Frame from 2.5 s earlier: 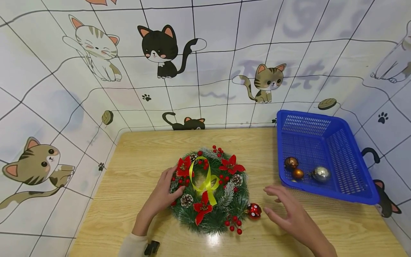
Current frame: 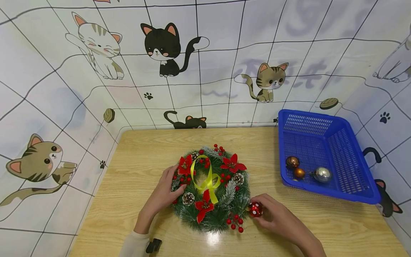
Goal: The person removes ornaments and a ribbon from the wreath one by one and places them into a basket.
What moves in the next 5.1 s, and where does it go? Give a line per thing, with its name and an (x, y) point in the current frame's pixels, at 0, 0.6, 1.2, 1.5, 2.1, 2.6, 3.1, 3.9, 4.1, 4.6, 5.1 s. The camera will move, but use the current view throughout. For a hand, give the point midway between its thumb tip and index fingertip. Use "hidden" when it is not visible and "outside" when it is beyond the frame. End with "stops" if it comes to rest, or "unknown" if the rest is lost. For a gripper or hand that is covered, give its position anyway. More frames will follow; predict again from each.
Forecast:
red bauble with white dots: (256, 209) (258, 204) (261, 196) (268, 191) (278, 182) (292, 175) (299, 172) (307, 170) (307, 170) (312, 171) (314, 173)
right hand: (255, 211) (256, 206) (262, 198) (269, 193) (279, 183) (294, 175) (300, 172) (308, 170) (308, 169) (312, 170) (315, 172)

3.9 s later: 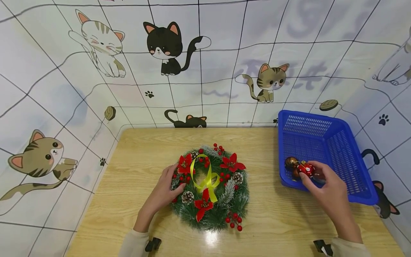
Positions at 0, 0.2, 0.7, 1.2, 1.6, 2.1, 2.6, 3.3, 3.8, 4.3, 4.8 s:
red bauble with white dots: (306, 170) (306, 170) (310, 172) (313, 173) (316, 174) (302, 180) stops
right hand: (307, 170) (307, 170) (311, 171) (313, 172) (317, 173) (318, 174) (318, 171) (300, 169) (285, 168) (278, 167) (257, 165)

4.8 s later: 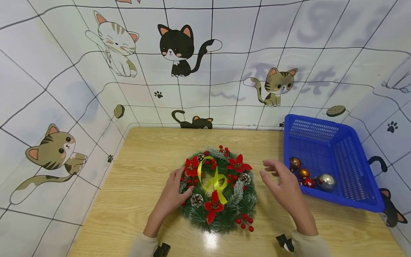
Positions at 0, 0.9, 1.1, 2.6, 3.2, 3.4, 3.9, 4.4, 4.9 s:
yellow ribbon: (214, 182) (214, 182) (214, 182) (214, 181) (214, 182) (214, 181) (212, 182) (214, 182) (222, 172)
right hand: (264, 167) (235, 169) (228, 173) (223, 195) (227, 194) (224, 196) (224, 196) (221, 189) (227, 182)

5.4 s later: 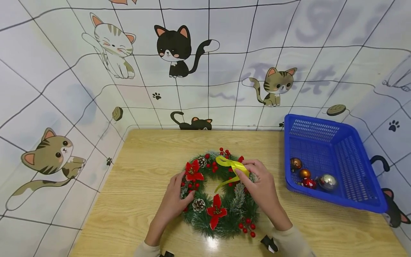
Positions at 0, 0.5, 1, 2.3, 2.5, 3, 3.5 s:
yellow ribbon: (234, 168) (252, 161) (286, 153) (318, 148) (320, 150) (316, 162) (310, 172)
right hand: (239, 172) (256, 162) (286, 150) (326, 144) (327, 147) (323, 159) (317, 168)

